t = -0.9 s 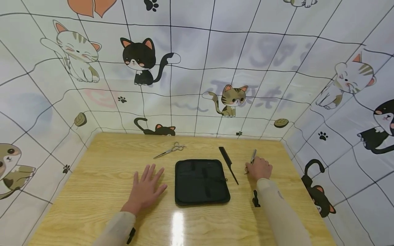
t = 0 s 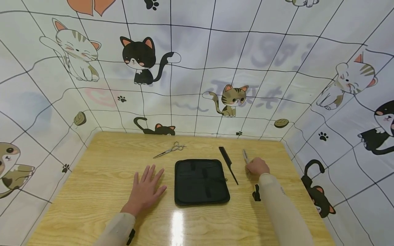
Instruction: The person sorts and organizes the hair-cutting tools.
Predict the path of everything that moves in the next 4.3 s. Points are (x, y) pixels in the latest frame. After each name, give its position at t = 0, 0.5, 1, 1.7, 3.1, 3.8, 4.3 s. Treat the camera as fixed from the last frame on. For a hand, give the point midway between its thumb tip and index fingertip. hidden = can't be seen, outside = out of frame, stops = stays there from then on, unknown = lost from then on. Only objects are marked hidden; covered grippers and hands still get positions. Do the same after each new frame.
silver thinning scissors: (247, 161) (239, 154) (225, 152) (210, 160) (192, 184) (195, 183) (194, 181)
left hand: (166, 179) (167, 178) (170, 177) (179, 176) (191, 182) (195, 188) (193, 188)
right hand: (252, 170) (241, 159) (227, 157) (210, 162) (194, 185) (195, 184) (199, 176)

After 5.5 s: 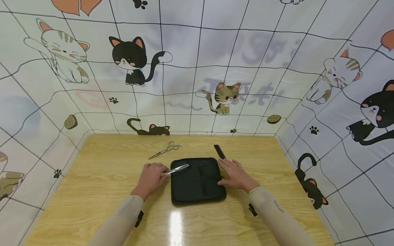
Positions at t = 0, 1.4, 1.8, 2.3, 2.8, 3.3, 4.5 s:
silver thinning scissors: (172, 171) (171, 167) (173, 167) (175, 167) (177, 165) (179, 165) (185, 165)
left hand: (171, 175) (170, 171) (172, 170) (175, 170) (177, 168) (178, 167) (184, 166)

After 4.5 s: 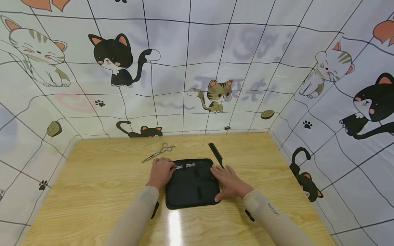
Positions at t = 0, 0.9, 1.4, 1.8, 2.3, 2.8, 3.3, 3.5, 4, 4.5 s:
silver thinning scissors: (180, 167) (184, 166) stops

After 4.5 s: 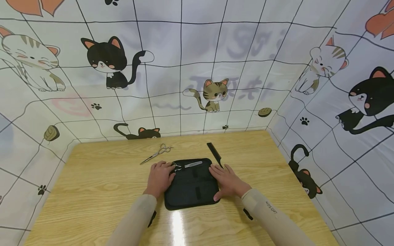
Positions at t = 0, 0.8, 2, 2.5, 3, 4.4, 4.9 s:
left hand: (177, 170) (178, 169) (181, 168) (181, 168) (180, 168) (156, 161) (157, 160)

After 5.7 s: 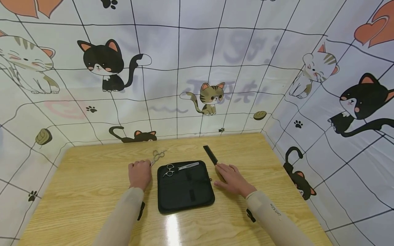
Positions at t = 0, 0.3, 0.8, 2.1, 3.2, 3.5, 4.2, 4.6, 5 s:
silver pointed cutting scissors: (153, 161) (153, 162) (156, 165) (154, 166) (157, 164) (165, 164) (183, 173) (187, 176) (189, 177)
left hand: (151, 167) (153, 169) (152, 170) (153, 172) (155, 171) (163, 170) (180, 177) (186, 178) (189, 179)
right hand: (218, 175) (217, 174) (217, 174) (216, 174) (210, 172) (207, 170) (199, 168) (197, 173) (196, 177)

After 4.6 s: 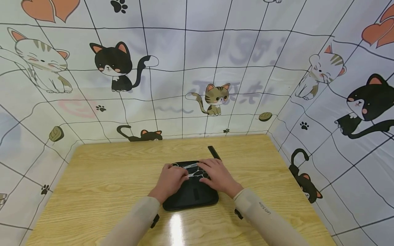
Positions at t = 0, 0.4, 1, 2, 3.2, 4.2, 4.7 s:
silver pointed cutting scissors: (191, 175) (193, 176) (195, 179) (195, 179) (196, 178) (212, 171) (212, 172)
left hand: (191, 177) (193, 178) (195, 179) (193, 181) (187, 180) (169, 194) (169, 195)
right hand: (201, 172) (201, 176) (201, 180) (200, 180) (203, 179) (220, 172) (220, 172)

